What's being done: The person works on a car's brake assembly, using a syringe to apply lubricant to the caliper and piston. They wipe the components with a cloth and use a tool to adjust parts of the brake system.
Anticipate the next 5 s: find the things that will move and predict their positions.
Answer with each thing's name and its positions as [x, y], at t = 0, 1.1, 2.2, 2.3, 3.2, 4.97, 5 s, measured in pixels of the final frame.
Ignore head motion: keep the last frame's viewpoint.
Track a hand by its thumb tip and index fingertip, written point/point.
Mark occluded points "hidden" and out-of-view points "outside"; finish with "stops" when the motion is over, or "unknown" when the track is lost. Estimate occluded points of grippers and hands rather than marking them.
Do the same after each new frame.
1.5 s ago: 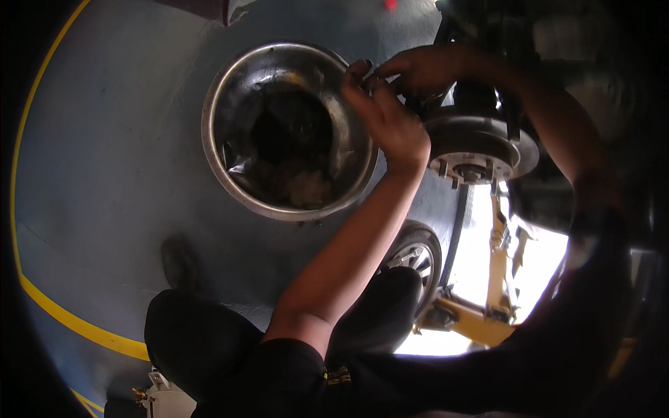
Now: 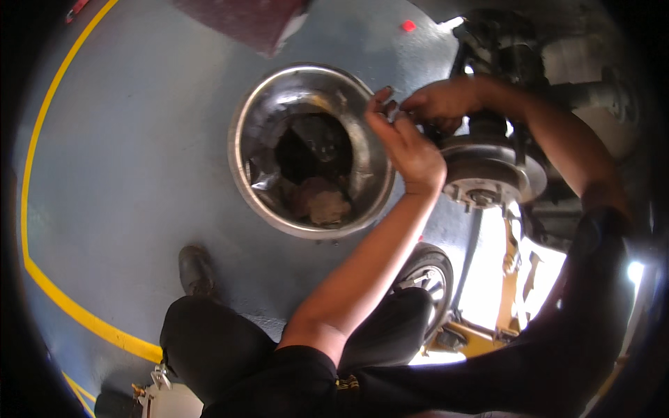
left hand: [399, 113]/[388, 93] [399, 109]/[398, 93] [409, 111]/[404, 95] [408, 111]/[403, 95] [399, 125]/[388, 105] [396, 92]/[388, 78] [394, 93]/[386, 80]
right hand: [413, 126]/[410, 129] [425, 96]/[418, 101] [422, 114]/[410, 114] [424, 123]/[410, 122] [422, 121]/[406, 116] [425, 125]/[412, 119] [425, 123]/[413, 117]

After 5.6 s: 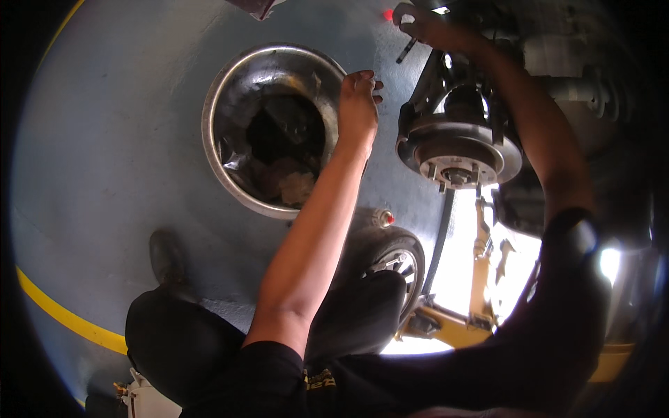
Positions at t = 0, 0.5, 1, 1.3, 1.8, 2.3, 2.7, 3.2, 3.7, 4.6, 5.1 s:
metal caliper slide pin: [407, 49] [397, 59] [371, 49] [418, 62] [450, 103] [429, 118] [391, 133] [335, 315] hidden hidden hidden
left hand: [366, 75]/[371, 71] [385, 76]/[395, 80] [343, 41]/[345, 36] [419, 46]/[420, 39] [456, 75]/[455, 71] [434, 47]/[461, 90] [407, 60]/[428, 79] [296, 122]/[295, 136] unknown
right hand: [404, 31]/[402, 25] [391, 36]/[387, 32] [393, 77]/[385, 71] [420, 97]/[403, 94] [449, 129]/[442, 115] [452, 142]/[441, 125] [416, 151]/[395, 137] [354, 234]/[354, 230] unknown

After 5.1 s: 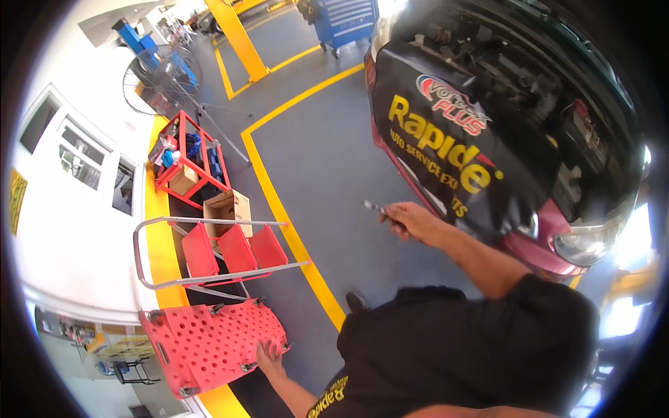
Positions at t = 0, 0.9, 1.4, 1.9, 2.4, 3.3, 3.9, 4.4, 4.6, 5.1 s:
metal caliper slide pin: [377, 209] [327, 53] [292, 55] [235, 91] [210, 106] [199, 107] [200, 109] [196, 113] [199, 113] [212, 109]
white-framed sliding window pane: [82, 143] [82, 143] [82, 143] [82, 143] [97, 147] [96, 161] stops
left hand: [257, 346]/[262, 342] [239, 155]/[242, 158] [192, 131]/[196, 136] [117, 142]/[121, 144] [90, 170]/[95, 166] [103, 144]/[106, 142] [108, 148]/[111, 146] [108, 166]/[110, 162] [110, 166]/[112, 161] [105, 171]/[108, 166]
right hand: [385, 210]/[380, 224] [330, 54]/[329, 59] [296, 53]/[299, 56] [237, 88]/[240, 91] [210, 103]/[213, 105] [198, 103]/[201, 105] [199, 103]/[202, 105] [194, 109]/[198, 111] [198, 109]/[201, 110] [211, 105]/[215, 106]

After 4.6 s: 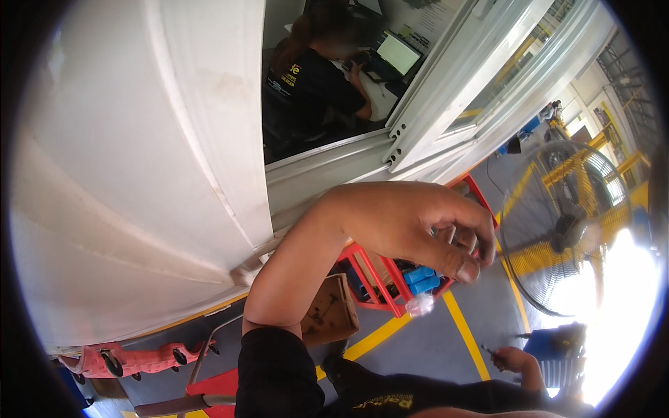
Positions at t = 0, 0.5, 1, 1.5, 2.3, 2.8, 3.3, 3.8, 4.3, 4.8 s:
metal caliper slide pin: [489, 352] [485, 369] [466, 409] [480, 388] [462, 405] [459, 398] [454, 393] [443, 402] stops
left hand: [465, 287]/[484, 263] [448, 227]/[467, 212] [391, 185]/[431, 161] [444, 300]/[469, 290] [450, 340]/[444, 328] [422, 270]/[408, 255] [372, 157]/[340, 128] [362, 125]/[342, 100] [356, 100]/[335, 97] [296, 34]/[262, 51]
right hand: [497, 352]/[492, 361] [492, 371]/[486, 379] [469, 410]/[461, 417] [483, 392]/[475, 397] [462, 408]/[456, 412] [460, 401]/[456, 405] [455, 397]/[451, 400] [440, 410]/[437, 410] [448, 402]/[444, 404] [442, 406]/[439, 407]

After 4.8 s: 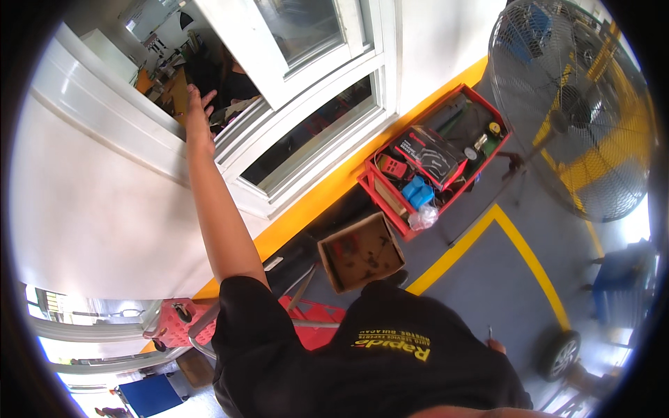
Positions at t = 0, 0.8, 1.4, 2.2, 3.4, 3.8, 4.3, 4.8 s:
metal caliper slide pin: [490, 333] [486, 336] [459, 372] [492, 321] [569, 408] hidden hidden hidden
multicoloured cloth rag: hidden [330, 108] [370, 13] [247, 61] [578, 398] hidden hidden hidden
left hand: [189, 87]/[197, 90] outside/[358, 34] outside [249, 39]/[258, 25] unknown
right hand: [486, 341]/[484, 342] [485, 343]/[482, 346] [457, 374]/[452, 376] [490, 325]/[484, 328] [566, 411]/[571, 401] unknown

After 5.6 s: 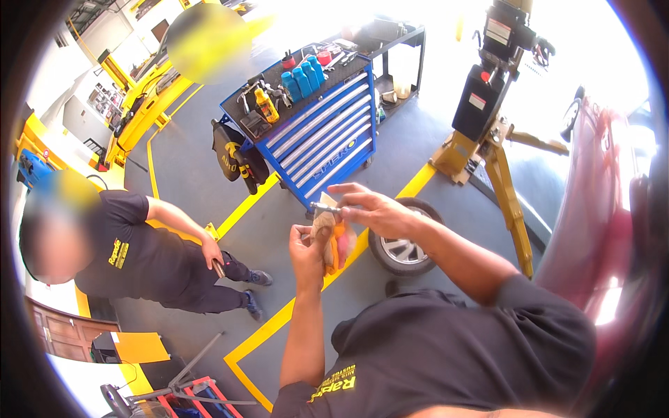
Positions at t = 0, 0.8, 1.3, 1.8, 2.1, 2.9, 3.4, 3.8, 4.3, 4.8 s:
metal caliper slide pin: [328, 208] [217, 281] [156, 247] [173, 214] [198, 246] [193, 216] [198, 100] [229, 53] [175, 120] [179, 218]
multicoloured cloth rag: [331, 235] [247, 307] [186, 278] [209, 240] [201, 241] [203, 211] [209, 102] [234, 51] [188, 124] [193, 212]
small red grease cup: [290, 63] [290, 63] [290, 63] [290, 63] [290, 63] [290, 63] [290, 63] [290, 63] [290, 63] [299, 47]
left hand: [326, 226]/[315, 231] [234, 304]/[240, 308] [200, 327]/[198, 312] [204, 237]/[204, 244] [203, 252]/[195, 247] [199, 219]/[200, 215] [197, 107]/[201, 106] [235, 51]/[226, 54] [179, 118]/[178, 120] [188, 212]/[184, 220]
right hand: [343, 212]/[338, 216] [222, 277]/[231, 288] [163, 240]/[168, 255] [182, 208]/[187, 213] [203, 234]/[202, 235] [224, 212]/[205, 210] [226, 104]/[233, 103] [247, 59]/[252, 63] [314, 56]/[317, 41] [301, 59]/[299, 43]

